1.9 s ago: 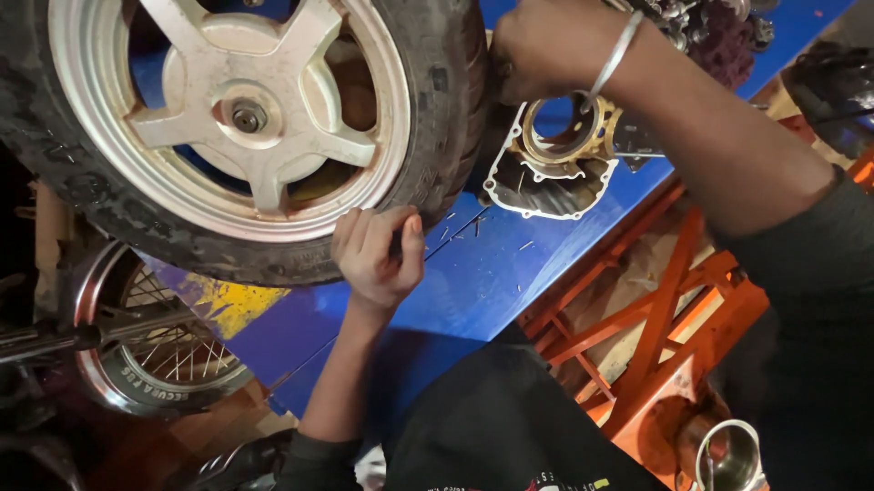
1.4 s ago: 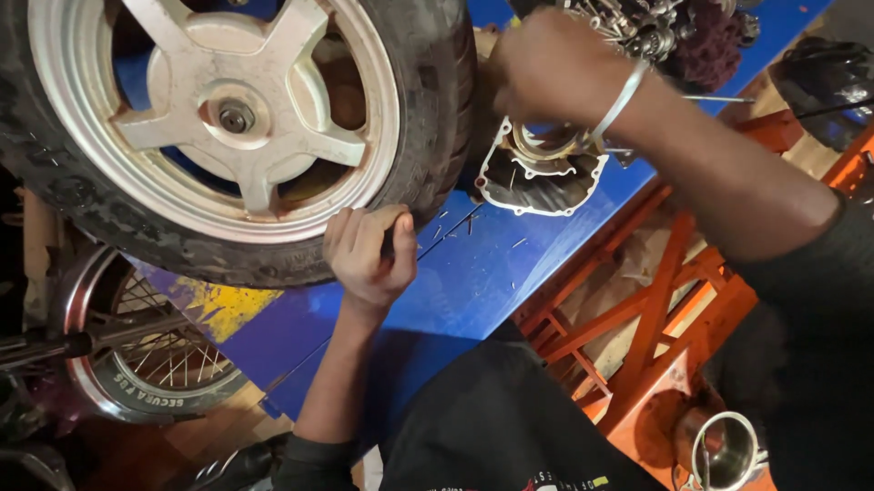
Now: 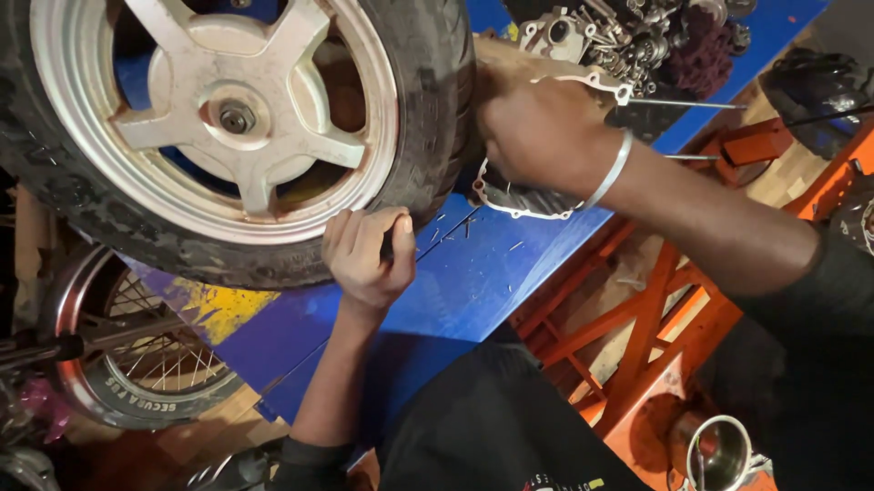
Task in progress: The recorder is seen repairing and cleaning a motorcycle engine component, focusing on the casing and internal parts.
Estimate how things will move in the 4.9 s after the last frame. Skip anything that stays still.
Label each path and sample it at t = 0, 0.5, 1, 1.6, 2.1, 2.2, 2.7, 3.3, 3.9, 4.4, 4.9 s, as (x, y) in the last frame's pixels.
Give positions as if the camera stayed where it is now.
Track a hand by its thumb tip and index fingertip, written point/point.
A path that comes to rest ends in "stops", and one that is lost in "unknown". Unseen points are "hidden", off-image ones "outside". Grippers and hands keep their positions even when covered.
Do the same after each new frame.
flat metal scraper blade: hidden hidden (489, 72) (473, 159) (460, 230) (495, 208) (543, 165) (604, 109) (583, 100) (570, 103) (613, 94)
left hand: (404, 212)/(401, 212) (406, 212)/(401, 214) (405, 213)/(404, 214) (404, 214)/(401, 214) (404, 216)/(401, 217) (410, 216)/(407, 217) (488, 235)/(490, 226) (417, 207)/(409, 202) stops
right hand: (499, 137)/(509, 131) (507, 121)/(501, 106) (506, 122)/(504, 91) (499, 154)/(503, 145) (480, 264)/(467, 239) (507, 224)/(502, 207) (528, 127)/(529, 122) (604, 111)/(621, 113) (590, 100)/(603, 96) (581, 106)/(590, 98) (596, 114)/(613, 102)

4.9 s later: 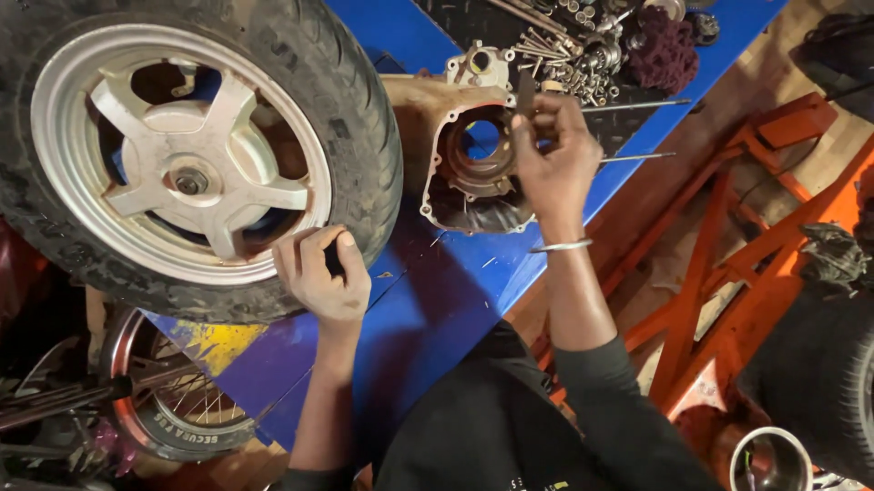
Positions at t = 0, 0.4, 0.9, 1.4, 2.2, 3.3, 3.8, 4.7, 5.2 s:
flat metal scraper blade: (524, 98) (499, 116) (467, 139) (436, 162) (468, 156) (448, 171) (447, 172) (444, 164) (468, 193)
right hand: (515, 119)/(525, 106) (470, 125)/(468, 125) (583, 110)/(580, 105) (455, 158)/(438, 147) (461, 160)/(475, 151) (445, 172)/(456, 167) (447, 173)/(459, 172) (450, 162)/(448, 157) (463, 170)/(456, 174)

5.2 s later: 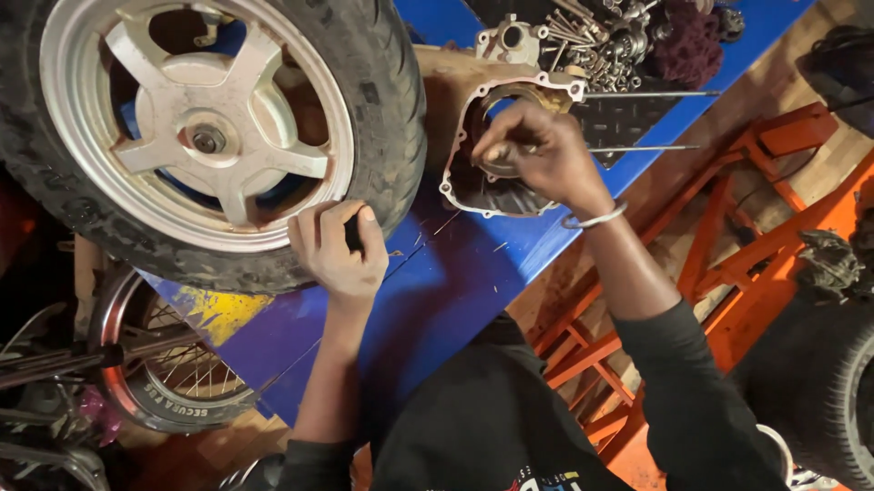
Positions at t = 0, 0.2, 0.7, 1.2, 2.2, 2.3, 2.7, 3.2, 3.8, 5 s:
flat metal scraper blade: (497, 166) (487, 136) (439, 166) (453, 188) (480, 152) (478, 150) (498, 135) (462, 190) (547, 227) (602, 241)
left hand: (366, 205)/(359, 204) (365, 206)/(357, 206) (366, 204)/(357, 201) (367, 206)/(358, 203) (366, 207)/(357, 205) (366, 206)/(357, 204) (368, 206)/(360, 203) (370, 206)/(363, 204) (369, 201)/(362, 200) (565, 232)/(577, 186)
right hand: (493, 142)/(487, 145) (480, 140)/(488, 125) (454, 165)/(458, 158) (463, 208)/(444, 190) (488, 165)/(492, 156) (488, 163)/(489, 153) (504, 121)/(501, 112) (479, 205)/(455, 193) (564, 230)/(560, 242) (611, 257)/(605, 250)

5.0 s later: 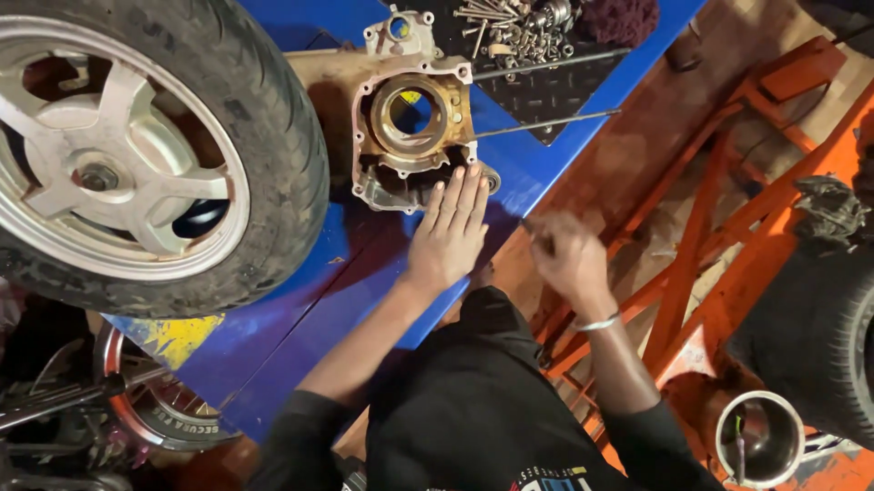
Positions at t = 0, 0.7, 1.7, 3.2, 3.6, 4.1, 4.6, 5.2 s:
flat metal scraper blade: (530, 228) (454, 66) (464, 73) (551, 174) outside (368, 72) (370, 77) (367, 80)
left hand: (483, 225)/(478, 178) (262, 219)/(215, 196) (270, 220)/(232, 198) (421, 60)/(416, 53) (409, 51)/(394, 44) (342, 66)/(340, 85) (342, 74)/(351, 99) (350, 79)/(353, 101)
right hand: (541, 244)/(534, 237) (461, 66)/(459, 57) (475, 76)/(467, 70) (563, 176)/(554, 168) outside (379, 62)/(363, 61) (382, 62)/(362, 59) (373, 66)/(360, 64)

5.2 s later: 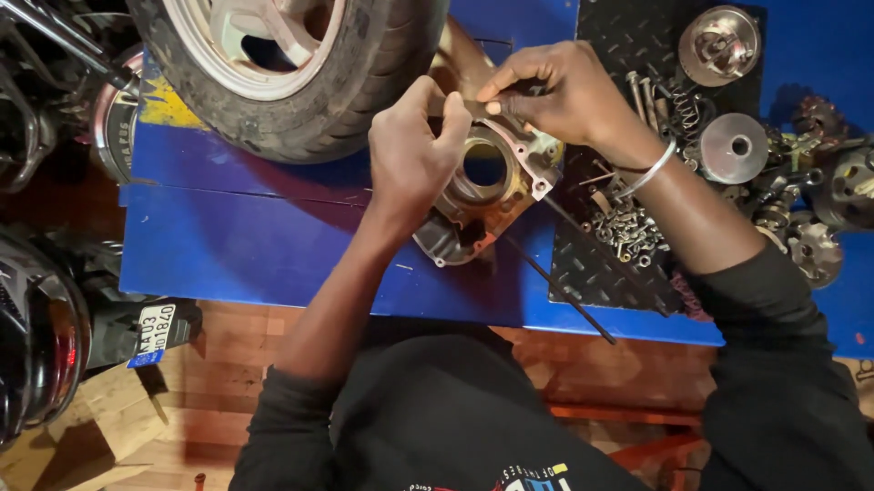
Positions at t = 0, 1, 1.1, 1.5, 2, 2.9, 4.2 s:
flat metal scraper blade: (474, 108) (475, 108) (475, 108) (469, 118) (471, 130) (470, 132) (480, 132)
left hand: (457, 94)/(445, 109) (457, 91)/(442, 91) (461, 91)/(445, 92) (448, 102)/(440, 125) (450, 115)/(444, 143) (446, 120)/(439, 144) (462, 117)/(456, 134)
right hand: (493, 104)/(486, 92) (496, 102)/(489, 93) (492, 107)/(487, 93) (492, 115)/(483, 100) (497, 124)/(488, 112) (498, 127)/(491, 115) (502, 130)/(495, 120)

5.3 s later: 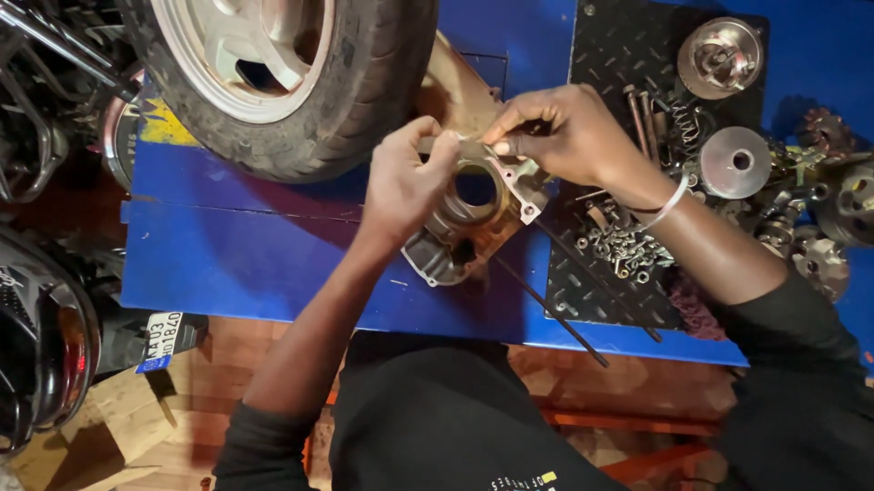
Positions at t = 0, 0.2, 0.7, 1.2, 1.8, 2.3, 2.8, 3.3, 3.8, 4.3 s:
flat metal scraper blade: (470, 147) (476, 145) (475, 140) (469, 149) (346, 171) (442, 153) (477, 149) (469, 138) (484, 152) (480, 152)
left hand: (454, 135)/(448, 151) (462, 130)/(452, 140) (466, 124)/(456, 134) (465, 148)/(461, 162) (347, 160)/(343, 192) (450, 148)/(443, 166) (472, 157)/(451, 156) (470, 140)/(451, 143) (481, 150)/(459, 151) (481, 156)/(453, 158)
right hand: (499, 146)/(489, 135) (502, 146)/(493, 139) (491, 142)/(481, 131) (492, 152)/(483, 141) (498, 121)/(484, 107) (502, 129)/(488, 104) (502, 141)/(491, 140) (490, 136)/(475, 128) (507, 148)/(495, 143) (496, 148)/(489, 145)

